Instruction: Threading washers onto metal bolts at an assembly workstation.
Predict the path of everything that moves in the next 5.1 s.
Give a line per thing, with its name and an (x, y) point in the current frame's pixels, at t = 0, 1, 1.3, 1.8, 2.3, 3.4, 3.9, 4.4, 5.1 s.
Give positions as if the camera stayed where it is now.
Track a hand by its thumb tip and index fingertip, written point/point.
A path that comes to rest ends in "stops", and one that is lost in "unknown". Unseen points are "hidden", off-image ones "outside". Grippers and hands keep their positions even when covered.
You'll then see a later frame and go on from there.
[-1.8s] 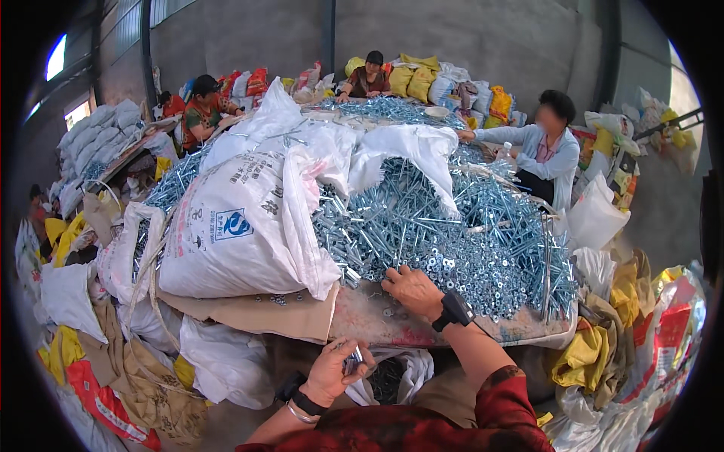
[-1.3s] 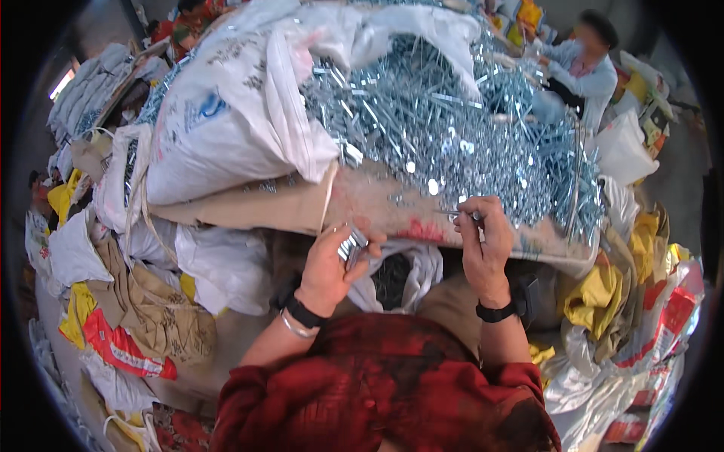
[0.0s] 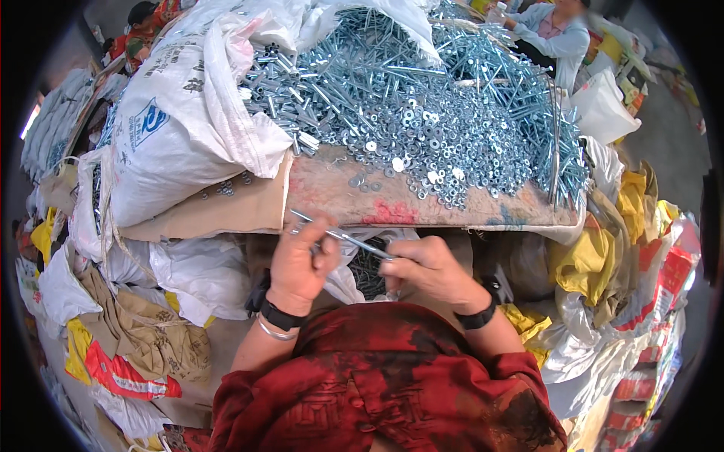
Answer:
long silver bolt: (343, 236) (322, 214) (332, 226) (394, 257) (391, 222) (369, 224) (366, 218) (386, 227) (393, 231)
handful of short metal sleeves: (313, 245) (314, 253) hidden hidden hidden hidden hidden (354, 267) (349, 268)
left hand: (321, 224)/(328, 225) (338, 248)/(339, 248) (325, 254)/(320, 250) (374, 271)/(370, 265) (392, 262)/(393, 262) (364, 258)/(361, 246) (365, 248)/(362, 243) (381, 266)/(382, 260) (372, 265)/(362, 265)
right hand: (383, 260)/(385, 274) (384, 189)/(387, 183) (388, 183)/(390, 179) (437, 242)/(425, 242) (484, 186)/(486, 183) (346, 238)/(338, 228) (360, 233)/(355, 231) (378, 251)/(376, 249) (408, 226)/(388, 231)

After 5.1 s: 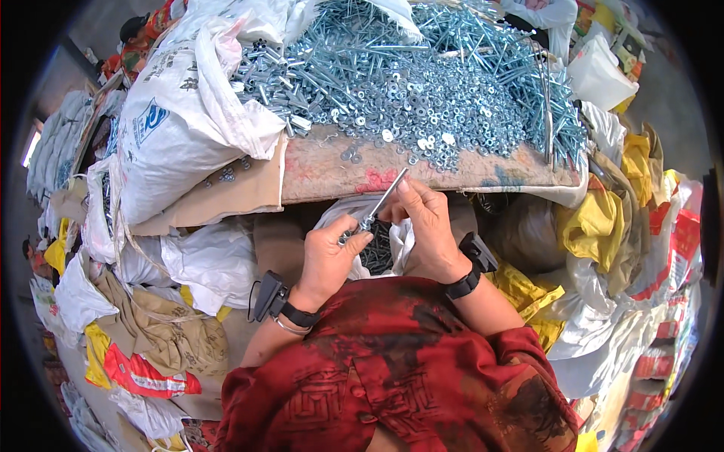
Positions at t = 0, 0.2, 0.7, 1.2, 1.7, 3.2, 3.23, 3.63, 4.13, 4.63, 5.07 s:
long silver bolt: (386, 197) (395, 204) (402, 204) (397, 223) hidden hidden hidden hidden hidden hidden hidden
long silver bolt: hidden hidden hidden hidden hidden (389, 162) (380, 172) (362, 219) (322, 180) (349, 199) (336, 193)
handful of short metal sleeves: (345, 236) (352, 243) (351, 240) (350, 238) (349, 237) (321, 217) (322, 216) (320, 212) (333, 230) (345, 248) (335, 243)
left hand: (368, 231)/(358, 233) (375, 241)/(366, 235) (375, 240)/(365, 229) (380, 244)/(379, 230) (363, 243)/(369, 236) (311, 198)/(325, 191) (311, 197)/(325, 191) (324, 192)/(333, 193) (338, 207)/(347, 208) (364, 223)/(367, 233) (352, 218)/(355, 229)
right hand: (397, 187)/(379, 195) (382, 196)/(387, 212) (381, 200)/(394, 216) (385, 221)/(395, 227) (379, 139)/(384, 139) (391, 164)/(394, 158) (392, 181)/(393, 174) (382, 232)/(379, 222) (306, 227)/(311, 201) (410, 149)/(411, 149) (411, 155)/(418, 151)

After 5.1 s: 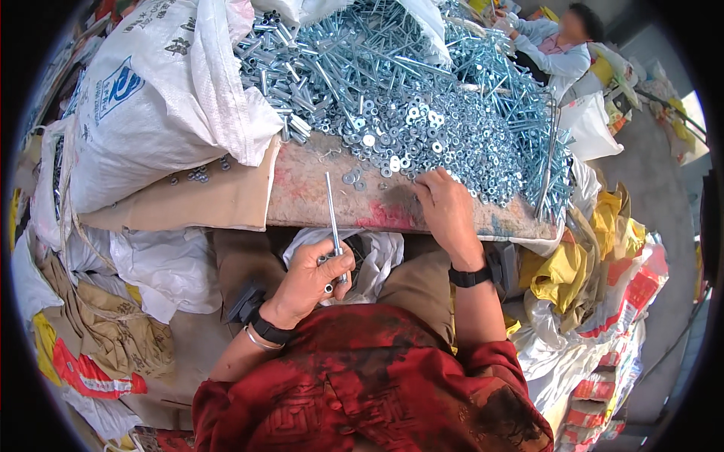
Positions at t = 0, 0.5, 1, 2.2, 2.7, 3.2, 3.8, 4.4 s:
long silver bolt: (335, 224) (344, 225) (380, 260) (398, 240) (392, 238) (363, 252) (384, 230) (396, 279)
handful of short metal sleeves: (328, 280) hidden hidden hidden hidden (339, 268) (336, 275) (332, 277)
left hand: (352, 256)/(351, 266) (339, 260)/(329, 257) (360, 279)/(350, 273) (381, 281)/(362, 279) (377, 280)/(363, 277) (367, 258)/(358, 254) (362, 272)/(345, 271) (358, 283)/(361, 278)
right hand: (415, 189)/(422, 187) (410, 196)/(415, 193) (431, 248)/(423, 252) (433, 220)/(430, 211) (432, 240)/(433, 220) (367, 270)/(339, 242) (404, 230)/(377, 235) (383, 293)/(396, 291)

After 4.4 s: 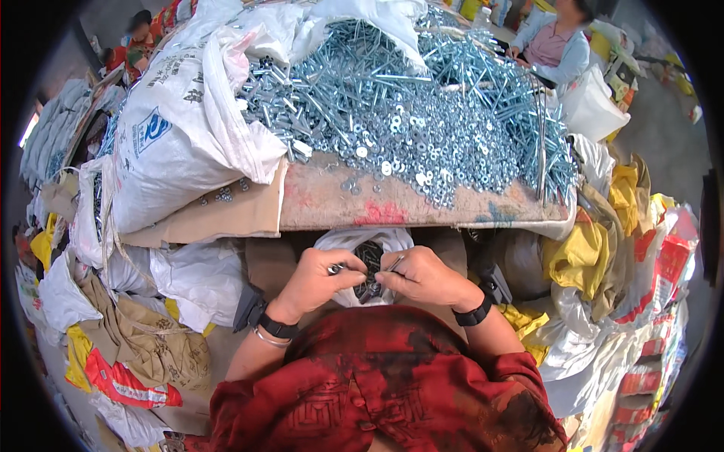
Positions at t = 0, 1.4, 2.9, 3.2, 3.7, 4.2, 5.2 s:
long silver bolt: hidden hidden (375, 252) (384, 246) (316, 244) (307, 230) (354, 252)
handful of short metal sleeves: (336, 269) (307, 258) (316, 258) (323, 258) (299, 254) (314, 274) hidden
left hand: (359, 273)/(362, 269) (298, 241)/(318, 231) (301, 232)/(316, 233) (311, 231)/(328, 237) (290, 223)/(305, 232) (322, 241)/(328, 256) (341, 273)/(328, 273)
right hand: (380, 279)/(395, 279) (369, 146)/(374, 143) (422, 238)/(407, 235) (432, 240)/(416, 235) (350, 277)/(357, 281) (380, 191)/(385, 187) (378, 225)/(381, 229)

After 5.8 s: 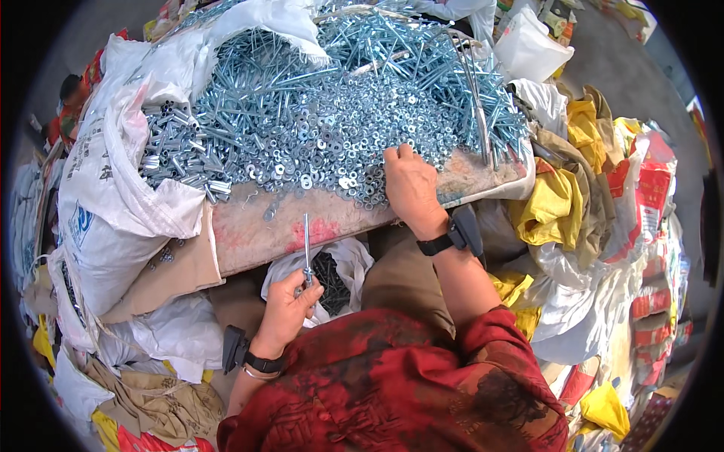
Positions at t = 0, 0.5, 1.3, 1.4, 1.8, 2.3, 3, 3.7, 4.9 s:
long silver bolt: (307, 249) (332, 272) (262, 273) (280, 263) (307, 258) (329, 284) hidden hidden hidden
long silver bolt: hidden hidden hidden hidden hidden hidden hidden (277, 144) (335, 256)
handful of short metal sleeves: hidden hidden hidden hidden hidden (266, 303) (238, 306) (234, 292) (297, 290)
left hand: (323, 287)/(318, 293) (332, 307)/(326, 305) (275, 282)/(271, 286) (284, 288)/(279, 288) (302, 290)/(288, 291) (290, 299)/(294, 291) (236, 283)/(246, 281) (221, 285)/(234, 254) (312, 290)/(325, 273)
right hand: (396, 169)/(395, 163) (337, 257)/(340, 244) (281, 262)/(258, 255) (282, 256)/(265, 257) (289, 260)/(311, 258) (319, 300)/(336, 291) (252, 150)/(262, 139) (277, 145)/(283, 138) (378, 219)/(370, 221)

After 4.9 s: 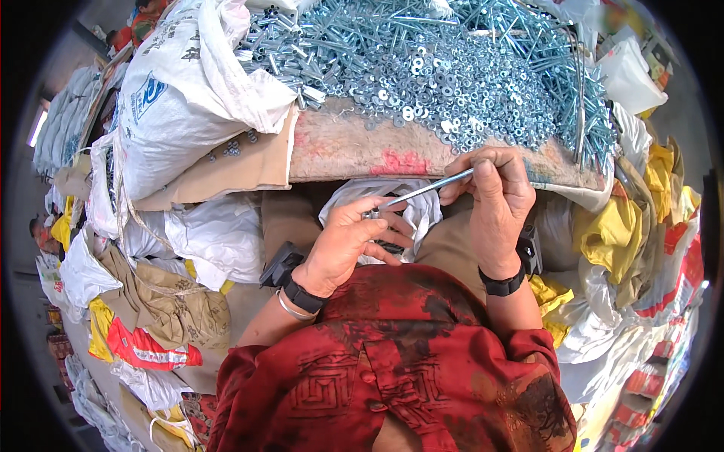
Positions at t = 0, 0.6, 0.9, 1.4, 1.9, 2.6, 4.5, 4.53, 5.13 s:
long silver bolt: (428, 189) (356, 195) (339, 185) (315, 179) (308, 181) (371, 187) (377, 200) (379, 199) (417, 184)
handful of short metal sleeves: (370, 215) (310, 210) (342, 232) hidden hidden hidden hidden hidden hidden
left hand: (388, 218)/(403, 207) (312, 178)/(323, 177) (353, 194)/(362, 207) (335, 202)/(342, 207) (326, 200)/(332, 208) (358, 229)/(346, 222) (366, 237)/(354, 230) (367, 237)/(355, 229) (389, 220)/(379, 210)
right hand: (488, 162)/(477, 163) (411, 215)/(415, 222) (368, 211)/(384, 213) (390, 110)/(384, 108) (391, 143)/(397, 132) (393, 145)/(407, 156) (390, 165)/(397, 161) (393, 167)/(400, 162) (371, 194)/(363, 187)

